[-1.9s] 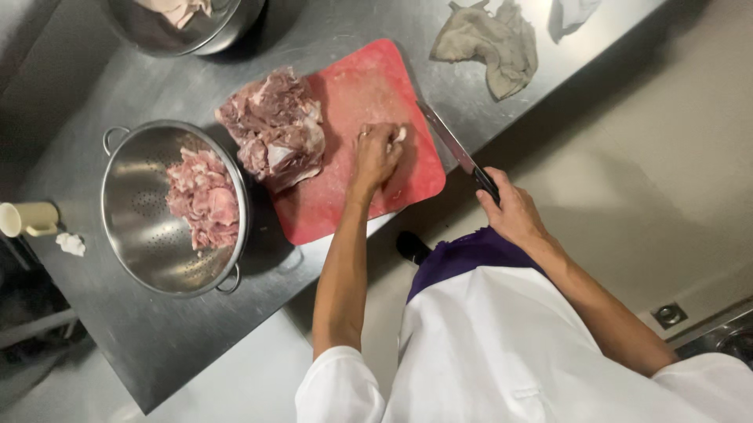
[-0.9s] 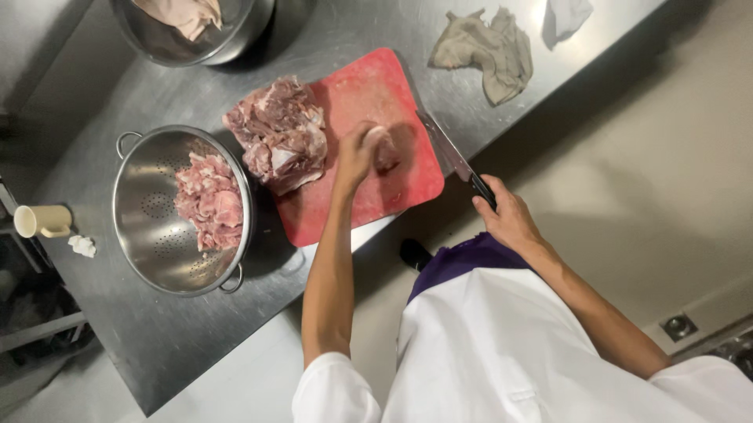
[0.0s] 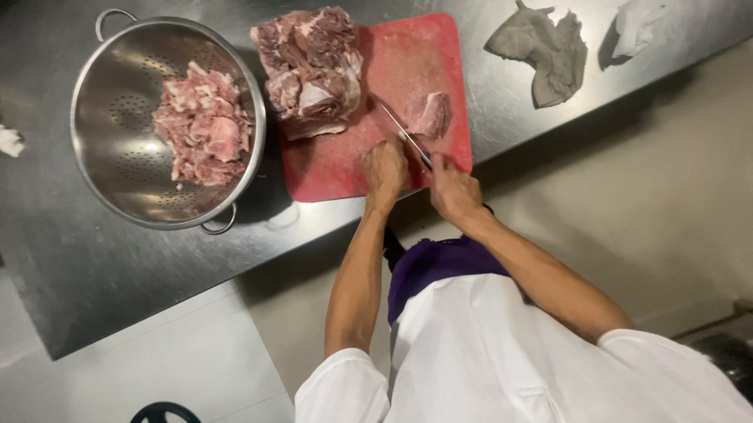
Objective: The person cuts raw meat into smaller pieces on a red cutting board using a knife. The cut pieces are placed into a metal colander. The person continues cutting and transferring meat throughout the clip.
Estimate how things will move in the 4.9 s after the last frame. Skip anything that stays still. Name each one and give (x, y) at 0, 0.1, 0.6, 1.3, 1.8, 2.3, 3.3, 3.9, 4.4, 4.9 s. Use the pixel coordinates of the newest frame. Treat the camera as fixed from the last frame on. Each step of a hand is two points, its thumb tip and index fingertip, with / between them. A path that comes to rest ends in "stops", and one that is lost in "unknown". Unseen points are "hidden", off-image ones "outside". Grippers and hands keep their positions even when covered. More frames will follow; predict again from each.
black-handled kitchen knife: (408, 139) (413, 138) (475, 160) (507, 151) (502, 140) (495, 146) (499, 145) (508, 145) (498, 142) (461, 145)
fatty piece of raw meat: (427, 116) (429, 115) (433, 113) (412, 75) (420, 80) (438, 109) (438, 122) (450, 125) (434, 106) (437, 118)
left hand: (397, 144)/(396, 147) (395, 145)/(395, 144) (343, 152)/(336, 146) (405, 61)/(413, 50) (402, 85)/(415, 78) (442, 122)/(441, 98) (404, 123)/(404, 116) (452, 119)/(468, 99) (429, 108)/(419, 101) (430, 123)/(428, 112)
right hand: (434, 177)/(440, 163) (436, 180)/(443, 169) (498, 204)/(504, 193) (514, 196)/(520, 190) (511, 188)/(517, 181) (506, 193)/(512, 185) (508, 190)/(515, 176) (512, 190)/(519, 183) (508, 188)/(515, 175) (476, 191)/(486, 175)

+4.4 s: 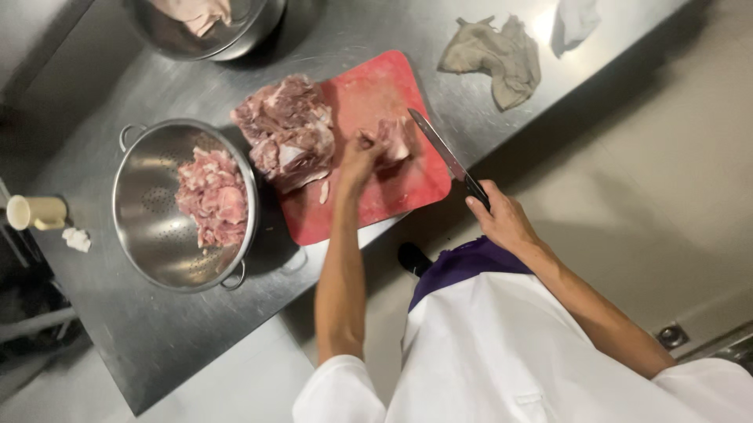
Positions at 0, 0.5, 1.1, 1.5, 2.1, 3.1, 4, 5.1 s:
black-handled kitchen knife: (449, 160) (416, 171) (397, 158) (423, 185) (444, 195) (492, 153) (468, 174) (471, 168)
fatty piece of raw meat: (393, 140) (394, 152) (393, 150) (399, 152) (428, 175) (432, 143) (420, 123) (397, 113)
small pink meat chunk: hidden hidden hidden hidden (373, 169) (355, 152) (364, 150) (351, 122)
left hand: (387, 144)/(377, 139) (385, 159)/(381, 149) (390, 164)/(384, 151) (386, 164)/(381, 150) (370, 169)/(356, 151) (441, 155)/(435, 136) (375, 160)/(349, 153) (398, 114)/(391, 108)
right hand: (469, 200)/(475, 185) (439, 209)/(446, 192) (415, 191)/(426, 178) (438, 213)/(450, 202) (473, 234)/(488, 221) (509, 192)/(514, 191) (497, 207)/(501, 198) (490, 206)/(497, 206)

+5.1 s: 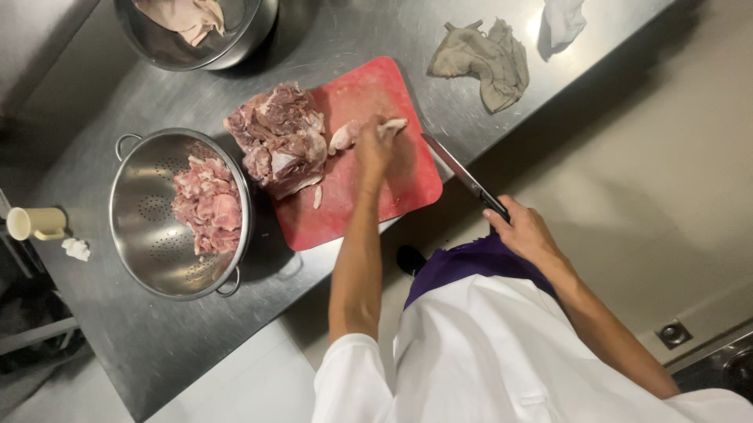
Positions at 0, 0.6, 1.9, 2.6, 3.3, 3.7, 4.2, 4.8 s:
black-handled kitchen knife: (466, 177) (452, 179) (454, 177) (456, 180) (453, 184) (443, 203) (427, 187) (401, 182)
fatty piece of raw meat: (392, 127) (369, 131) (405, 165) (388, 157) (397, 174) (395, 176) (394, 177) (390, 180)
left hand: (393, 129)/(386, 123) (366, 138)/(358, 129) (413, 169)/(401, 148) (390, 162)/(389, 148) (375, 164)/(369, 150) (408, 186)/(400, 174) (405, 194)/(399, 182) (401, 198)/(398, 180)
right hand: (487, 213)/(494, 213) (476, 214)/(484, 212) (476, 211)/(486, 211) (480, 212)/(488, 211) (475, 219)/(485, 217) (464, 231)/(473, 222) (451, 216)/(461, 209) (424, 204)/(436, 194)

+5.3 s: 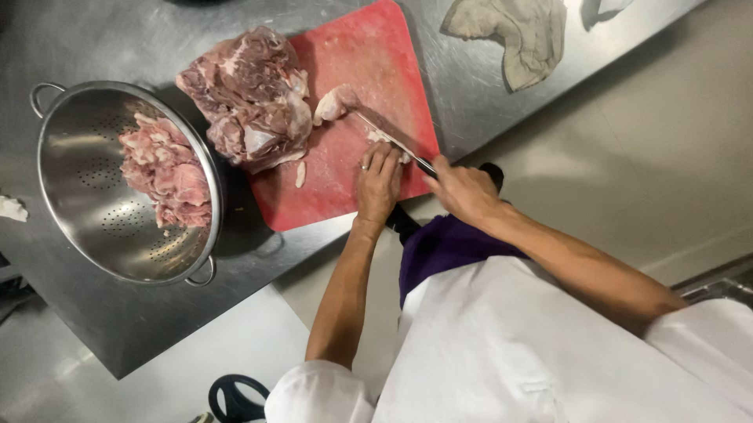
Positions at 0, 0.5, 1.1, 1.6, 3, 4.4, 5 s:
black-handled kitchen knife: (404, 148) (442, 176) (431, 80) (459, 172) (463, 165) (393, 110) (440, 144)
fatty piece of raw meat: (389, 145) (388, 143) (389, 143) (388, 135) (390, 106) (387, 108) (391, 113)
left hand: (397, 164)/(398, 150) (398, 163)/(399, 150) (402, 160)/(402, 147) (394, 147)/(387, 133) (390, 122)/(387, 106) (394, 129)/(388, 113) (389, 122)/(382, 109)
right hand: (434, 184)/(446, 173) (468, 209)/(482, 196) (460, 133)/(479, 123) (491, 210)/(509, 199) (478, 197)/(495, 190) (424, 143)/(433, 126) (460, 175)/(475, 163)

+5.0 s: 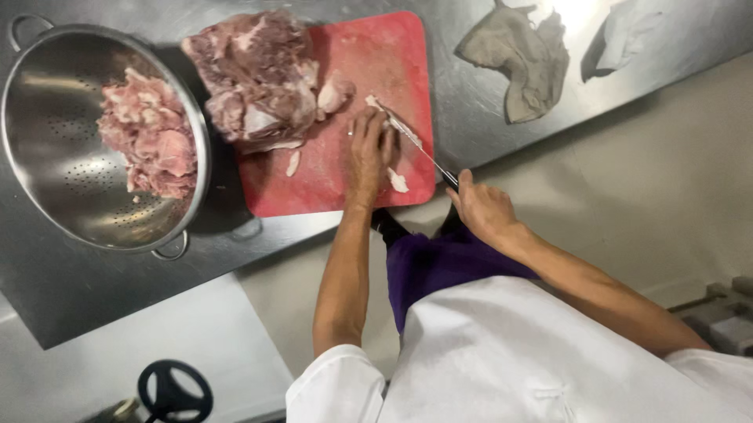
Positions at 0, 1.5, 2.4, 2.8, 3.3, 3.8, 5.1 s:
black-handled kitchen knife: (432, 160) (441, 61) (435, 140) (465, 126) (476, 119) (475, 137) (431, 135)
fatty piece of raw meat: (392, 121) (383, 99) (393, 122) (386, 121) (386, 121) (404, 114) (403, 95)
small white fat trimming: (398, 181) (398, 181) (398, 181) (412, 200) (135, 144) (151, 132) (151, 132)
left hand: (387, 129)/(382, 115) (378, 95)/(375, 91) (375, 96)/(384, 94) (411, 188)/(419, 166) (141, 138)/(115, 120) (420, 136)/(411, 122) (400, 114)/(398, 102)
right hand: (446, 193)/(462, 183) (466, 124)/(482, 117) (468, 175)/(467, 187) (487, 170)/(485, 180) (491, 162)/(489, 171) (486, 182)/(492, 191) (452, 177)/(469, 173)

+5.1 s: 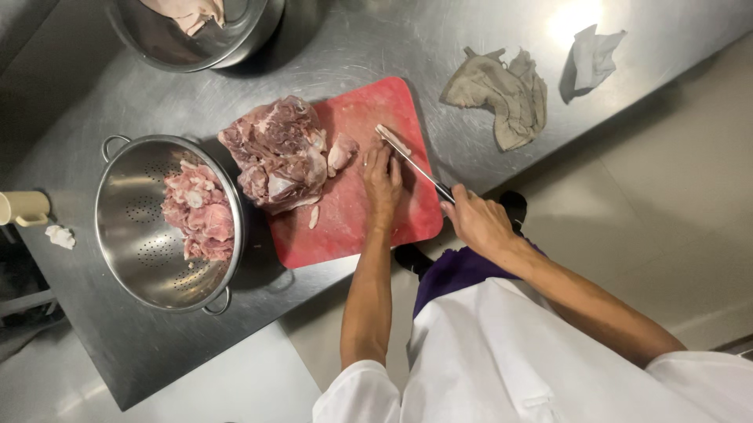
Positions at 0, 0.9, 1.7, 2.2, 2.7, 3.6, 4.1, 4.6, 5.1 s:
black-handled kitchen knife: (420, 172) (412, 160) (409, 161) (429, 184) (422, 185) (453, 162) (467, 167) (458, 166) (485, 152)
fatty piece of raw meat: (392, 142) (388, 140) (384, 147) (402, 156) (402, 156) (414, 144) (394, 139) (413, 153) (421, 149)
left hand: (393, 158)/(390, 148) (393, 157)/(389, 141) (390, 156)/(386, 143) (376, 161)/(376, 151) (354, 183)/(348, 175) (404, 142)/(399, 128) (385, 133)/(382, 129) (405, 167)/(400, 145) (435, 165)/(430, 148)
right hand: (445, 205)/(461, 200) (439, 196)/(447, 178) (430, 195)/(442, 183) (475, 219)/(488, 207) (464, 211)/(462, 217) (476, 195)/(487, 194) (486, 199)/(495, 206) (482, 201)/(491, 209) (503, 193)/(506, 200)

